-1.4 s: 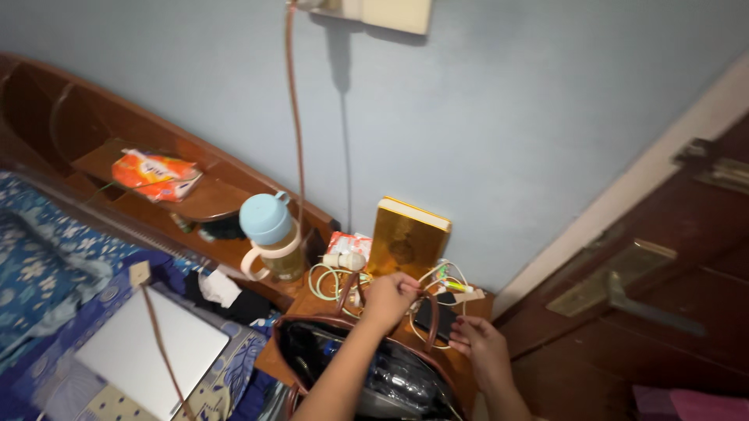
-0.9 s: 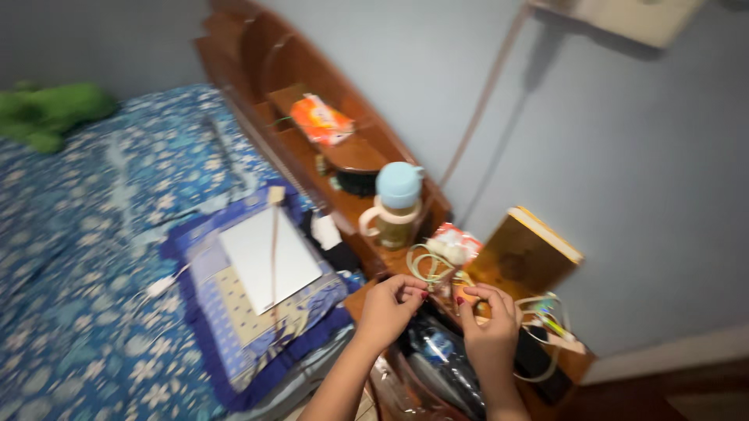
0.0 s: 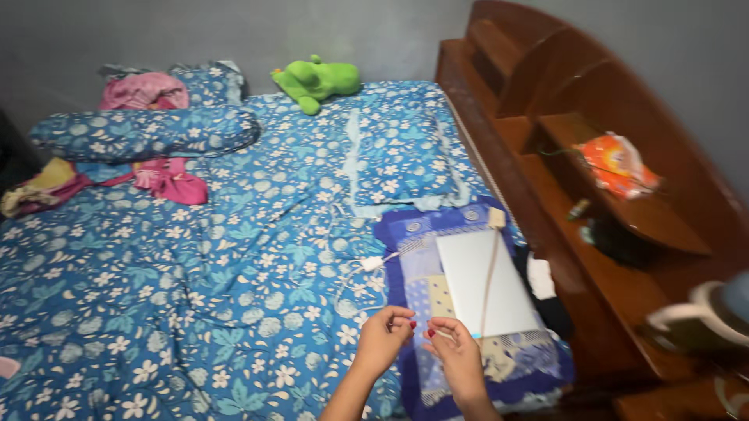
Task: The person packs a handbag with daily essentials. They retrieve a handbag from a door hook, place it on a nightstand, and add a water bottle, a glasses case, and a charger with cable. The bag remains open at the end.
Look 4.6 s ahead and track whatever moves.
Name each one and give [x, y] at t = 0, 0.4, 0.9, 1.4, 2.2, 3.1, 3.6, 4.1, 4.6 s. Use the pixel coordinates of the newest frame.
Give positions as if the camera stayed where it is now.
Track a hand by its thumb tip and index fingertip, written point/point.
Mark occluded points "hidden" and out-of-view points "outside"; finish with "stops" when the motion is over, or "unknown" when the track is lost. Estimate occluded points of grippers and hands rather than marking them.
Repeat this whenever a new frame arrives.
white charger adapter: [372, 263] [372, 263] [372, 263] [386, 253] [391, 234] [388, 240] [417, 259] [463, 243] [547, 320]
white charging cable: [355, 292] [355, 292] [355, 292] [380, 280] [408, 258] [416, 311] [414, 348] [436, 381] outside
left hand: [406, 325]/[410, 317] [380, 292]/[378, 284] [364, 279]/[350, 274] [374, 282]/[375, 284] [372, 263]/[372, 265] [393, 267]/[394, 237] [414, 289]/[426, 281] [438, 333]/[455, 318] [487, 339]/[509, 350]
right hand: [434, 337]/[434, 323] [393, 306]/[393, 299] [394, 286]/[404, 281] [389, 277]/[387, 277] [397, 262]/[389, 257] [508, 235]/[501, 225] [423, 264]/[426, 232] [470, 249]/[472, 225] [567, 330]/[561, 298]

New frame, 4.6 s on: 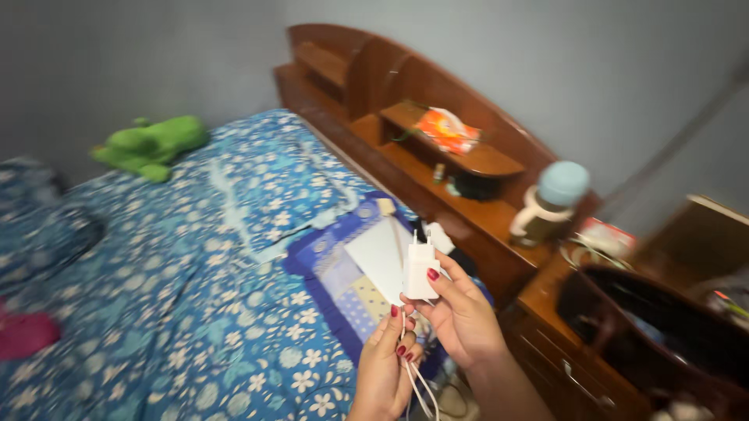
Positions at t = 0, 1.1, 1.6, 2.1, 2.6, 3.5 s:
white charger adapter: [421, 274] outside [638, 306] [631, 296] [620, 306] hidden
white charging cable: [415, 380] [660, 378] [555, 322] [558, 321] [572, 352] outside
brown leather handbag: [661, 345] [661, 345] [661, 365] [666, 356] [663, 360] outside
left hand: [391, 310]/[410, 310] [643, 311]/[635, 314] [607, 308]/[568, 275] [606, 314]/[584, 283] [596, 298]/[562, 280] outside
right hand: [436, 274]/[426, 253] outside [635, 318]/[631, 296] [630, 309]/[631, 288] [624, 312]/[615, 292] outside

